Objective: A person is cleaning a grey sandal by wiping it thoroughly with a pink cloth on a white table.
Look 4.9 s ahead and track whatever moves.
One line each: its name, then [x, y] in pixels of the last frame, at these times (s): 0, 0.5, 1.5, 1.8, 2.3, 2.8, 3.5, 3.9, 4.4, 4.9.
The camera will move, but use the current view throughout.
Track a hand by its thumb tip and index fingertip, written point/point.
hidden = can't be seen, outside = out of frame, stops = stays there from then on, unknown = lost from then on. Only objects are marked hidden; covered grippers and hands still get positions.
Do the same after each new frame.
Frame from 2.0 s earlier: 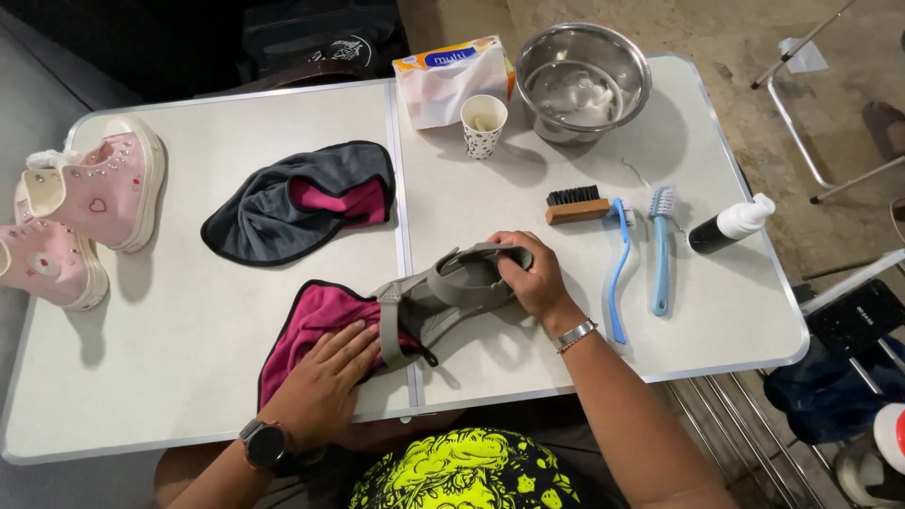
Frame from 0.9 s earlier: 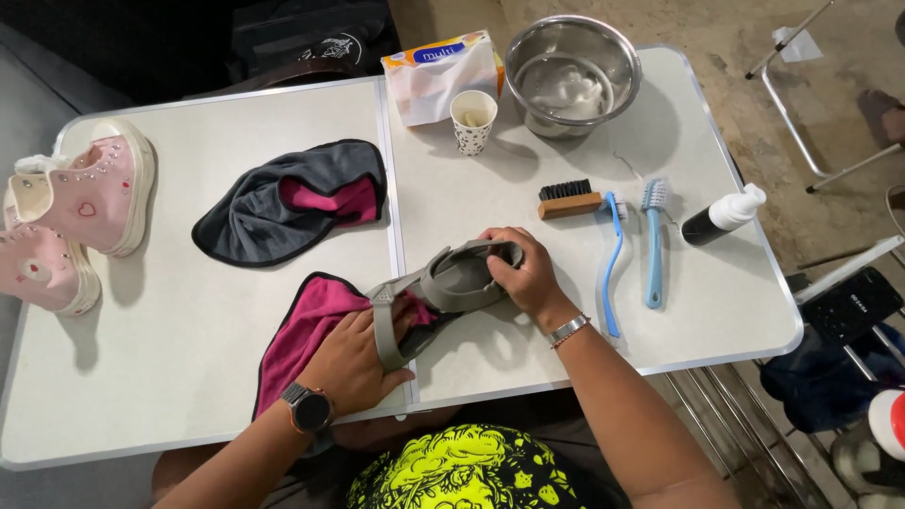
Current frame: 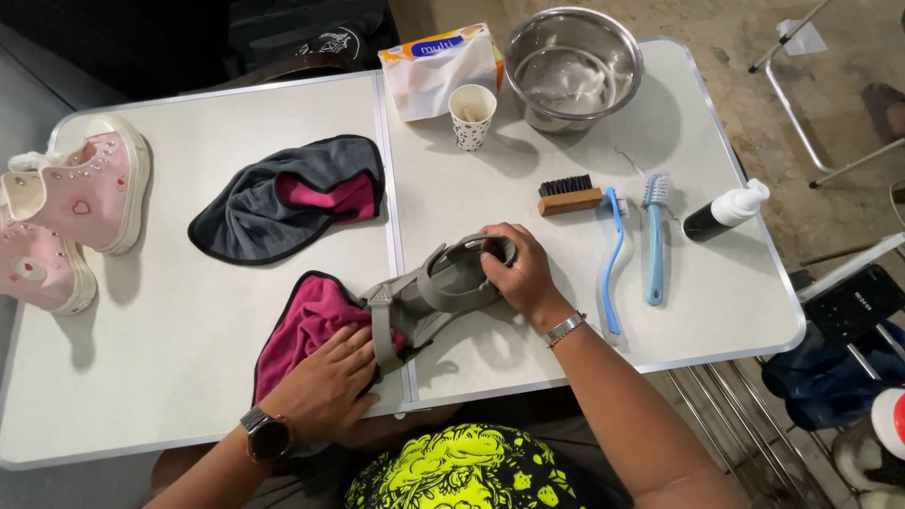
pink cloth with grey backing: [305, 325] [312, 318] [303, 325] [284, 357] [282, 355] [299, 320] [303, 324] stops
left hand: [383, 397]/[382, 354] [411, 387]/[426, 313] [317, 328]/[308, 310] [365, 394]/[376, 369] [361, 401]/[374, 368] [393, 403]/[408, 334] [379, 389]/[392, 347] [330, 393]/[367, 360] [398, 420]/[421, 330] [410, 395]/[427, 318]

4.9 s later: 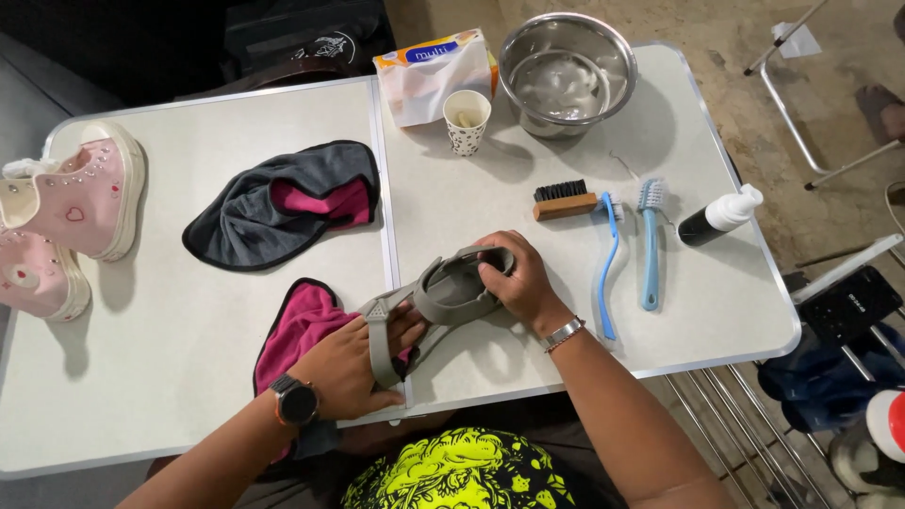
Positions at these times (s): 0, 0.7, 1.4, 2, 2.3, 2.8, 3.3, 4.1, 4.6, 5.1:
pink cloth with grey backing: [301, 327] [259, 367] [410, 346] [393, 350] [395, 351] [393, 354] [393, 353] [389, 351] [387, 346] [375, 344]
left hand: [405, 400]/[423, 322] [221, 392]/[230, 349] [359, 370]/[411, 343] [360, 357]/[378, 358] [384, 370]/[406, 356] [392, 395]/[408, 374] [403, 405]/[416, 377] [406, 418]/[419, 390] [383, 408]/[418, 379] [404, 374]/[389, 388]

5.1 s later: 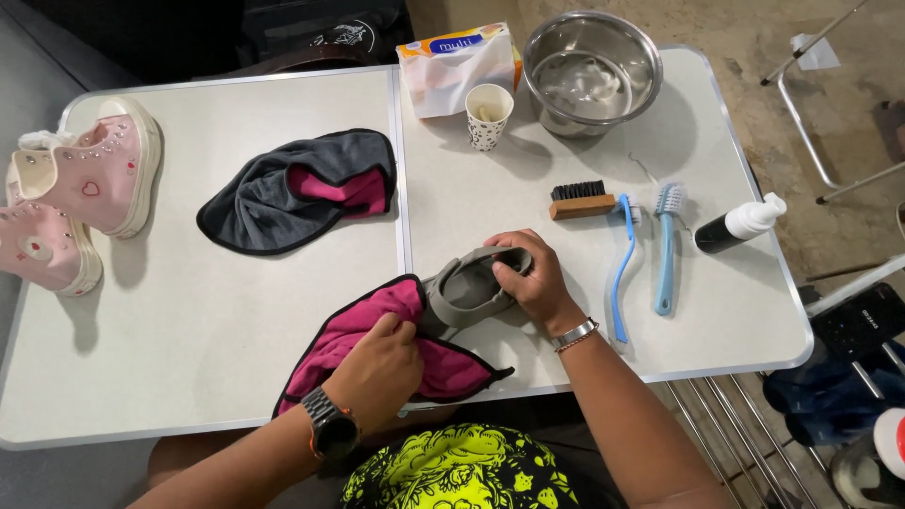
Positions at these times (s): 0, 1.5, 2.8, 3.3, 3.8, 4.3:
pink cloth with grey backing: [386, 335] [400, 339] [352, 350] [383, 329] [380, 304] [374, 309]
left hand: [413, 366]/[398, 379] [402, 361]/[414, 365] [397, 317]/[390, 303] [366, 318]/[358, 338] [403, 340]/[399, 276] [405, 307]/[405, 281]

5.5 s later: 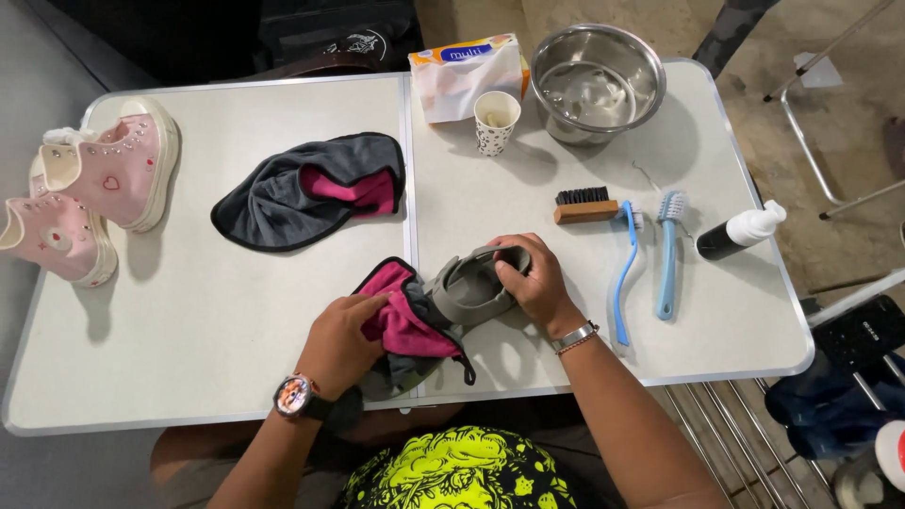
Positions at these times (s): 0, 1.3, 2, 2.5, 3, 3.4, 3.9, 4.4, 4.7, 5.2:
pink cloth with grey backing: [400, 329] [396, 329] [397, 376] [406, 369] [389, 385] [371, 394] [441, 387] [521, 335] [520, 370] [520, 327]
left hand: [384, 344]/[390, 297] [362, 332]/[388, 297] [418, 435]/[415, 343] [425, 400]/[423, 361] [385, 385]/[379, 406] [366, 403]/[350, 421] [443, 397]/[451, 383] [498, 355]/[516, 291] [489, 361]/[515, 326] [398, 281]/[422, 267]
right hand: [500, 265]/[498, 263] [504, 263]/[492, 250] [503, 263]/[492, 248] [508, 258]/[501, 248] [507, 261]/[498, 249] [507, 257]/[498, 249] [541, 308]/[528, 284] [544, 354]/[553, 337] [544, 386]/[548, 357] [643, 321]/[673, 263]

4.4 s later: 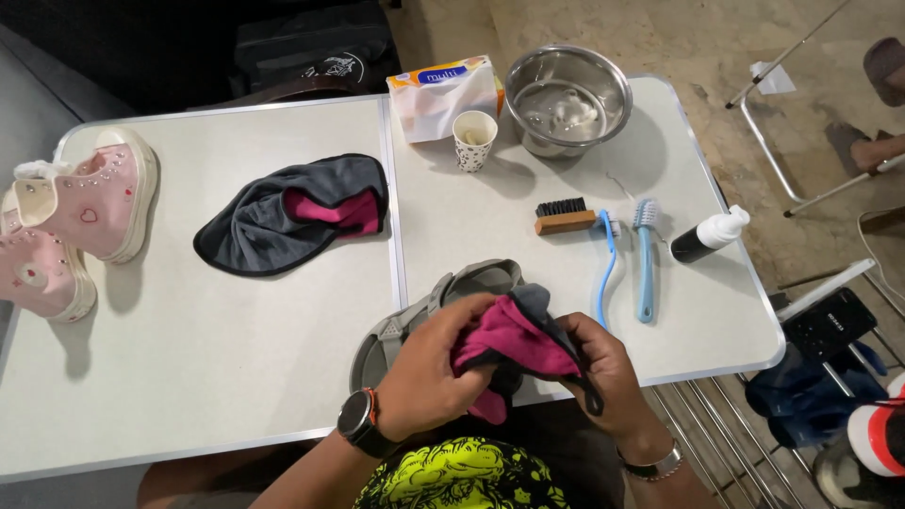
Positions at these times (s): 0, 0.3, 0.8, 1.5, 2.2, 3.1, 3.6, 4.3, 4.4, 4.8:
grey sandal: [431, 304] [431, 304] [431, 304] [431, 304] [486, 311] [425, 329] stops
pink cloth with grey backing: [513, 344] [514, 378] [512, 336] [518, 361] [533, 386] [526, 339] [517, 344] [532, 335] [533, 338] [527, 334]
left hand: [492, 365]/[506, 301] [484, 371]/[507, 335] [392, 298]/[416, 283] [509, 340]/[506, 309] [514, 342]/[520, 302] [360, 360]/[379, 277] [395, 362]/[382, 278] stops
right hand: [536, 361]/[544, 344] [538, 392]/[540, 364] [628, 324]/[652, 268] [545, 425]/[567, 352] [572, 361]/[560, 321] [522, 332]/[535, 320] [486, 410]/[453, 362] [496, 390]/[471, 360] [497, 394]/[471, 359] [480, 389]/[447, 340]

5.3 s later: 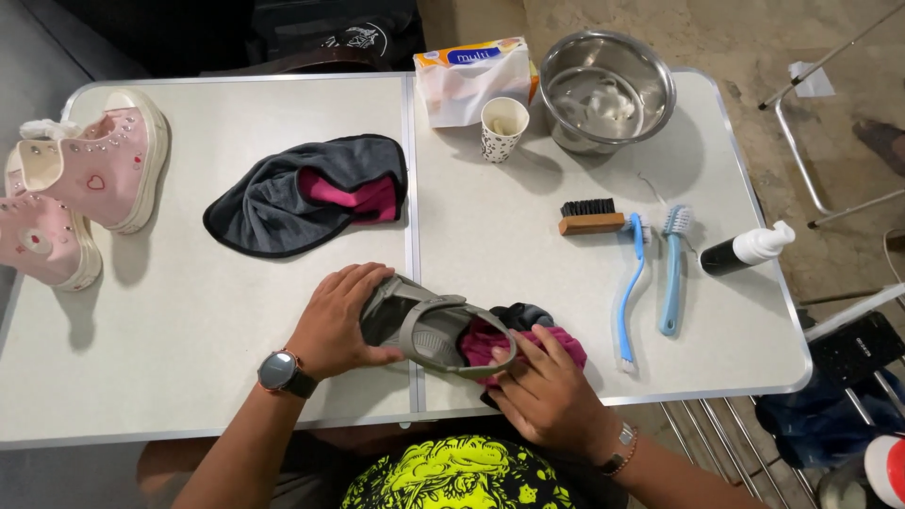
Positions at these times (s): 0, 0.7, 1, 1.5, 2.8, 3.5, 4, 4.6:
grey sandal: [431, 328] [433, 325] [430, 321] [433, 326] [433, 326] [429, 322] [432, 324] [426, 278]
pink cloth with grey backing: [523, 342] [523, 331] [522, 327] [535, 332] [540, 337] [536, 334] [548, 346] [525, 344]
left hand: [401, 359]/[391, 271] [403, 356]/[394, 271] [404, 356]/[393, 271] [403, 355]/[392, 272] [401, 356]/[390, 272] [404, 355]/[390, 271] [402, 357]/[388, 271] [429, 379]/[366, 300]
right hand: [492, 394]/[489, 375] [472, 428]/[454, 337] [448, 404]/[432, 323] [506, 420]/[493, 370] [500, 418]/[477, 369] [457, 407]/[441, 334] [508, 382]/[488, 376] [486, 359]/[482, 349]

